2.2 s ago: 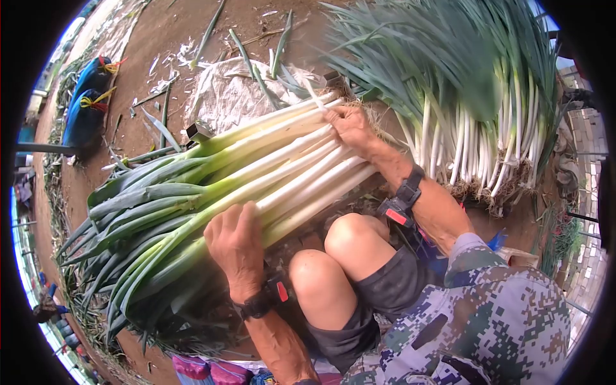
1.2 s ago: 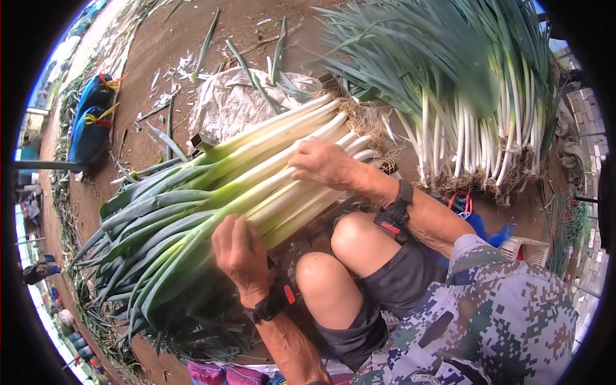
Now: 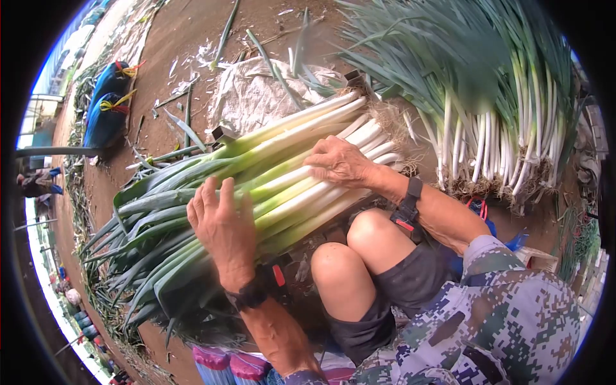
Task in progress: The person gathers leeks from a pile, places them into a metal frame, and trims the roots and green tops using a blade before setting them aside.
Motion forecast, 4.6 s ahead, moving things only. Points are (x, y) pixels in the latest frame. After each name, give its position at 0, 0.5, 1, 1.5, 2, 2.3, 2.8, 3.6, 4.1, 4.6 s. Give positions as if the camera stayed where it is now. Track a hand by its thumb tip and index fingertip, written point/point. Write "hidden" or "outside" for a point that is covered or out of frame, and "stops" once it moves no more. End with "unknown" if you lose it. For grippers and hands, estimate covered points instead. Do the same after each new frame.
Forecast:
long leek: (252, 194) (274, 178) hidden hidden hidden hidden hidden hidden hidden hidden
small bunch of leeks: hidden hidden (482, 114) (482, 114) (485, 115) (475, 150) (498, 225) (582, 182) (242, 165) (259, 149)
left hand: (243, 198)/(229, 186) (247, 200)/(240, 198) (240, 201)/(230, 195) (220, 221)/(210, 205) (227, 205)/(219, 197) (237, 199)/(231, 198) (243, 194)/(238, 194) (248, 195)/(240, 192) (257, 215)/(253, 212) (247, 180)/(230, 165)
right hand: (312, 174)/(307, 164) (309, 175)/(307, 167) (452, 128)/(452, 125) (478, 134)/(497, 132) (479, 140)/(490, 140) (465, 185)/(476, 180) (490, 287)/(495, 276) (517, 264)/(534, 224) (306, 160)/(293, 128) (311, 147)/(311, 127)

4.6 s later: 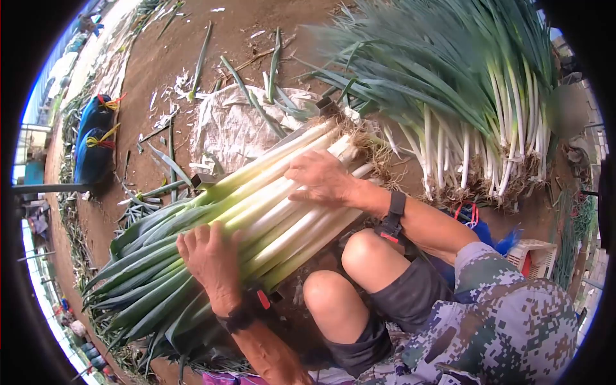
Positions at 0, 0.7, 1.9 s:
small bunch of leeks: (241, 205) (229, 219) (245, 207)
left hand: (234, 234)/(216, 224) (244, 241)/(226, 235) (247, 223)/(227, 221)
right hand: (289, 196)/(287, 173) (269, 179)/(283, 163) (292, 184)/(298, 183)

